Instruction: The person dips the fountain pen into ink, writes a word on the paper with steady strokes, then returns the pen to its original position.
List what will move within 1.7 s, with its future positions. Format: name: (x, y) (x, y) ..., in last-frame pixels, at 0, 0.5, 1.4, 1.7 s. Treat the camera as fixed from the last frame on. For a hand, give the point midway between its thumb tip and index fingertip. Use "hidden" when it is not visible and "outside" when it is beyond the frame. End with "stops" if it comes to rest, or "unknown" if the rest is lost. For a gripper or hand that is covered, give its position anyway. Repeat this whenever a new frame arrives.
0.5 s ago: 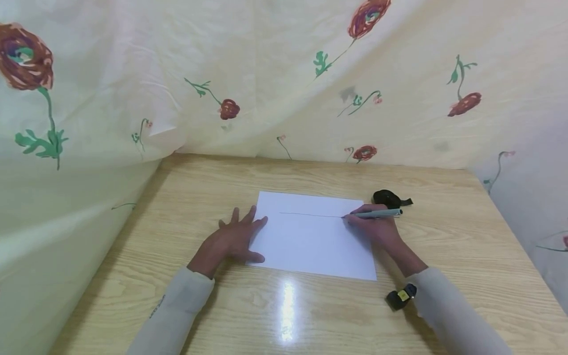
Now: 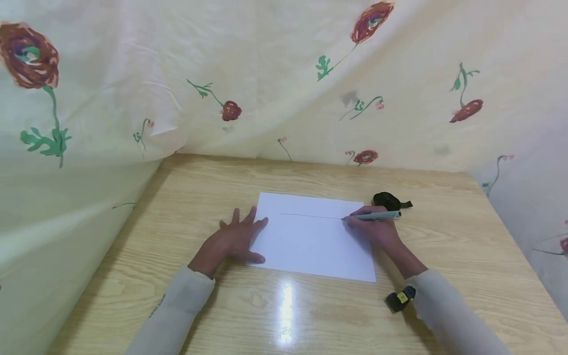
grey fountain pen: (373, 216) (358, 216) (325, 209) (327, 209)
right hand: (356, 219) (344, 211) (317, 207) (318, 206)

